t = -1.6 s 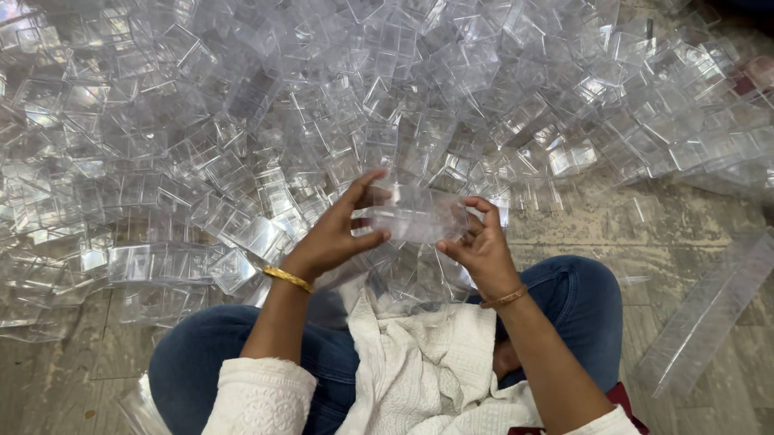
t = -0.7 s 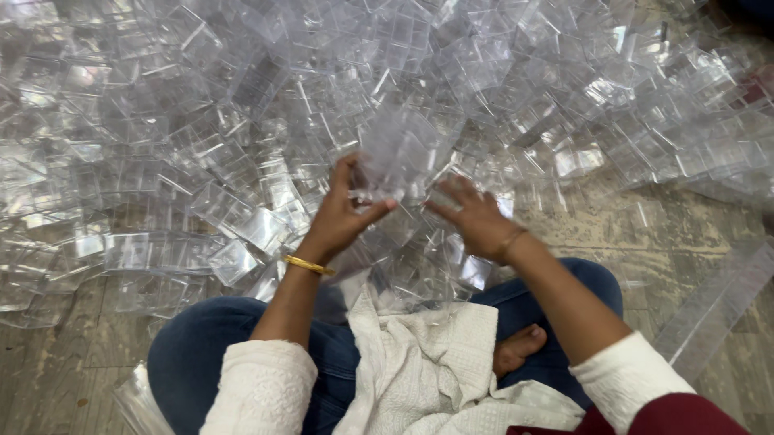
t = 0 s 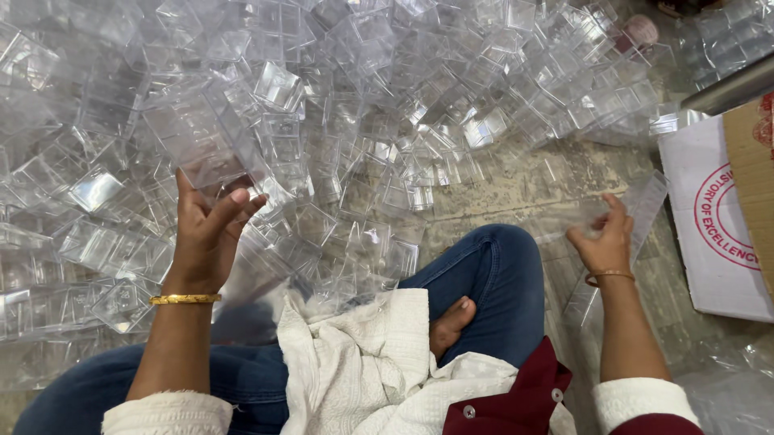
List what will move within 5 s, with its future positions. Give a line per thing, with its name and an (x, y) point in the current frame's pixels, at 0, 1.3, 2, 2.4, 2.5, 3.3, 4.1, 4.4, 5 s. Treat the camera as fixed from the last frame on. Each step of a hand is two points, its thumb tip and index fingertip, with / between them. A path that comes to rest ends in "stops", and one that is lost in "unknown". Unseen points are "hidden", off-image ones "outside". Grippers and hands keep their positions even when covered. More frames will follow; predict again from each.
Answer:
stack of clear plastic boxes: (206, 135) (228, 138) (286, 155) (324, 179) (327, 179) (297, 194) (293, 200) (284, 192) (282, 184)
clear plastic box piece: (562, 221) (547, 220) hidden hidden hidden hidden hidden hidden hidden
clear plastic box piece: hidden hidden hidden hidden hidden (509, 154) (559, 223) (567, 230) hidden
left hand: (243, 196)/(197, 153) (258, 190)/(219, 143) (277, 179)/(274, 158) (311, 198)/(311, 187) (314, 198)/(315, 189) (301, 198)/(291, 175) (289, 189)/(281, 172) (278, 184)/(274, 166) (271, 183)/(270, 164)
right hand: (569, 231)/(605, 195) (539, 236)/(547, 202) (403, 207)/(402, 167) (335, 148)/(350, 121) (341, 147)/(355, 125) (499, 174)/(528, 125) (560, 236)/(571, 196) (562, 169)/(583, 144) (495, 193)/(495, 142)

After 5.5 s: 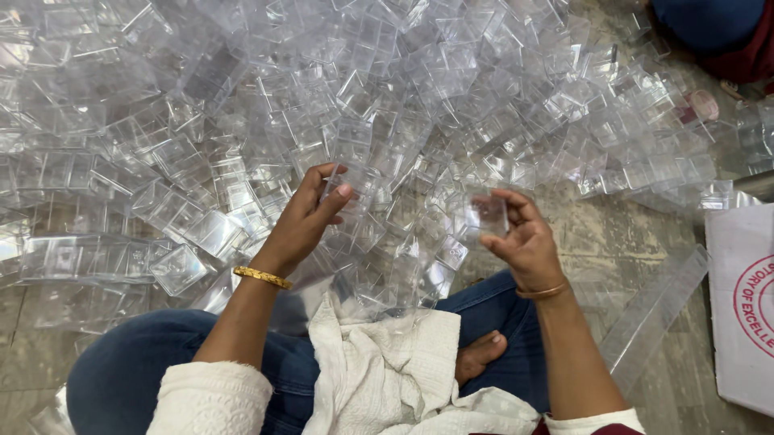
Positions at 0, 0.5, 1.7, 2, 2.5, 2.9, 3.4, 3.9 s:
stack of clear plastic boxes: (352, 196) (363, 195) (366, 192) (373, 204) (370, 202) (378, 191) (366, 184) (363, 169)
small clear plastic box: (487, 215) (462, 206) hidden hidden hidden hidden hidden hidden
left hand: (344, 189)/(341, 171) (354, 190)/(352, 159) (352, 185)/(348, 170) (366, 197)/(357, 181) (358, 195)/(354, 180) (357, 194)/(353, 177) (352, 187)/(342, 175) (348, 181)/(331, 175)
right hand: (481, 240)/(495, 191) (502, 207)/(474, 192) (439, 278)/(434, 234) (474, 227)/(468, 223) (414, 192)/(431, 161) (405, 170)/(419, 153) (400, 128)/(394, 126) (406, 133)/(410, 112)

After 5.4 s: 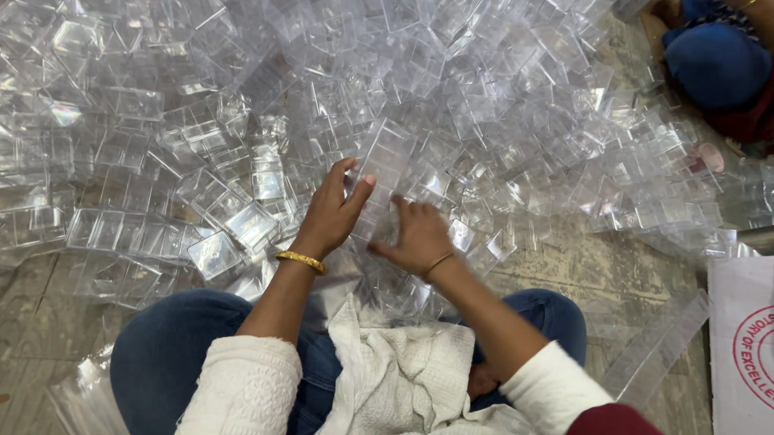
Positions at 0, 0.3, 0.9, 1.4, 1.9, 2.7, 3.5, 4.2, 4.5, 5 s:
stack of clear plastic boxes: (381, 173) (385, 183) (405, 193) (399, 183) (409, 191) (394, 164) (417, 195) (407, 197) (406, 203) (426, 213)
left hand: (372, 181)/(353, 161) (376, 185)/(360, 174) (387, 201)/(373, 193) (380, 189)/(365, 182) (384, 196)/(379, 193) (369, 184)/(360, 168) (382, 212)/(370, 196) (383, 209)/(370, 195) (384, 212)/(373, 198) (396, 229)/(389, 210)
right hand: (375, 245)/(398, 202) (411, 220)/(434, 183) (457, 174)/(442, 134) (435, 261)/(433, 224) (439, 131)/(460, 112) (408, 221)/(411, 186) (473, 186)/(458, 139) (465, 225)/(476, 207) (493, 204)/(520, 163) (506, 164)/(505, 148)

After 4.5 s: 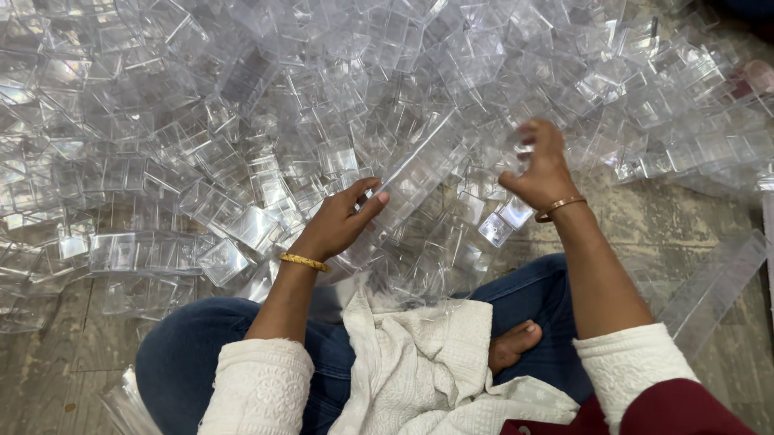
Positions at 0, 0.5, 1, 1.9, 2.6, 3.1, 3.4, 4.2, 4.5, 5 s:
stack of clear plastic boxes: (409, 184) (430, 192) (423, 208) (409, 204) (423, 205) (424, 210) (454, 242) (453, 250) (449, 250) (460, 253)
left hand: (386, 198)/(376, 183) (399, 213)/(393, 193) (333, 158)/(337, 156) (314, 148)/(318, 141) (332, 154)/(340, 137) (355, 169)/(353, 167) (393, 204)/(392, 196) (331, 155)/(343, 168) (378, 189)/(389, 227) (343, 163)/(362, 183)
right hand: (502, 170)/(526, 122) (508, 128)/(506, 109) (488, 227)/(477, 177) (463, 248)/(469, 198) (470, 261)/(480, 209) (474, 270)/(481, 217) (499, 289)/(501, 235) (411, 232)/(398, 197) (409, 232)/(398, 194) (413, 221)/(403, 191)

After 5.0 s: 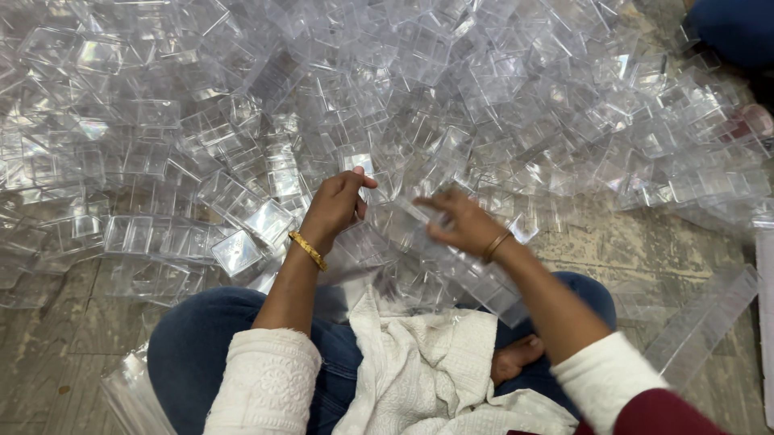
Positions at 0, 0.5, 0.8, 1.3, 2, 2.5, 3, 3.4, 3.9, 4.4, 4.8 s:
stack of clear plastic boxes: (466, 263) (578, 238) (564, 206) (456, 198) (394, 168) (405, 209) (424, 221) (492, 239) (491, 240) (497, 223) (491, 231)
left hand: (359, 166)/(375, 187) (370, 177)/(373, 173) (411, 228)/(420, 180) (418, 242)/(424, 182) (338, 145)/(313, 116) (317, 145)/(337, 141) (338, 167)/(355, 146) (395, 220)/(386, 194) (386, 208)/(379, 194) (360, 186)/(382, 164) (387, 193)/(401, 169)
right hand: (422, 228)/(413, 199) (507, 201)/(494, 203) (555, 142)/(522, 143) (497, 142)/(506, 128) (415, 255)/(434, 204) (440, 278)/(457, 224) (466, 278)/(477, 230) (555, 276)/(570, 218) (559, 289)/(573, 234) (564, 278)/(585, 215) (541, 276)/(578, 214)

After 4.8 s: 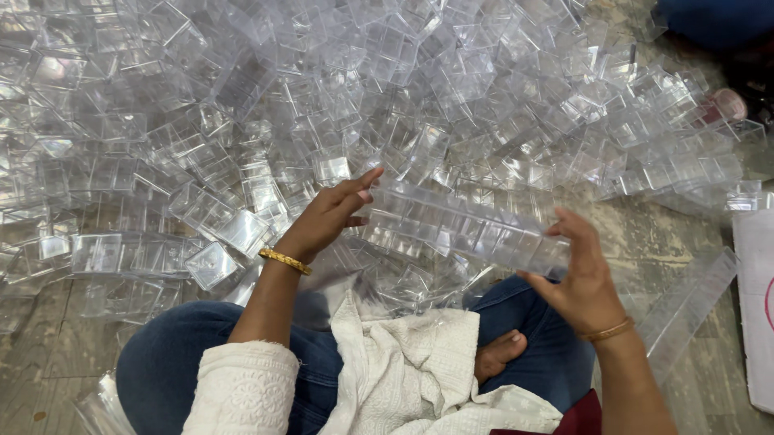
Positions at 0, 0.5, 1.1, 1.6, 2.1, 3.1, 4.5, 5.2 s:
stack of clear plastic boxes: (469, 230) (455, 221) (500, 222) (497, 229) (447, 289) (487, 333) (439, 341) (439, 341)
clear plastic sleeve bag: hidden hidden hidden hidden hidden (469, 320) (436, 333) (436, 333)
left hand: (364, 196)/(377, 172) (364, 204)/(372, 161) (452, 250)/(431, 251) (426, 249)/(440, 249) (359, 228)/(373, 200) outside (371, 170)/(364, 126) (373, 174)/(365, 141)
right hand: (521, 271)/(554, 209) (506, 285)/(522, 238) (535, 314)/(539, 263) (501, 324)/(487, 272) (508, 361)/(476, 301) (523, 371)/(512, 348) (437, 271)/(434, 245) (405, 243)/(413, 204)

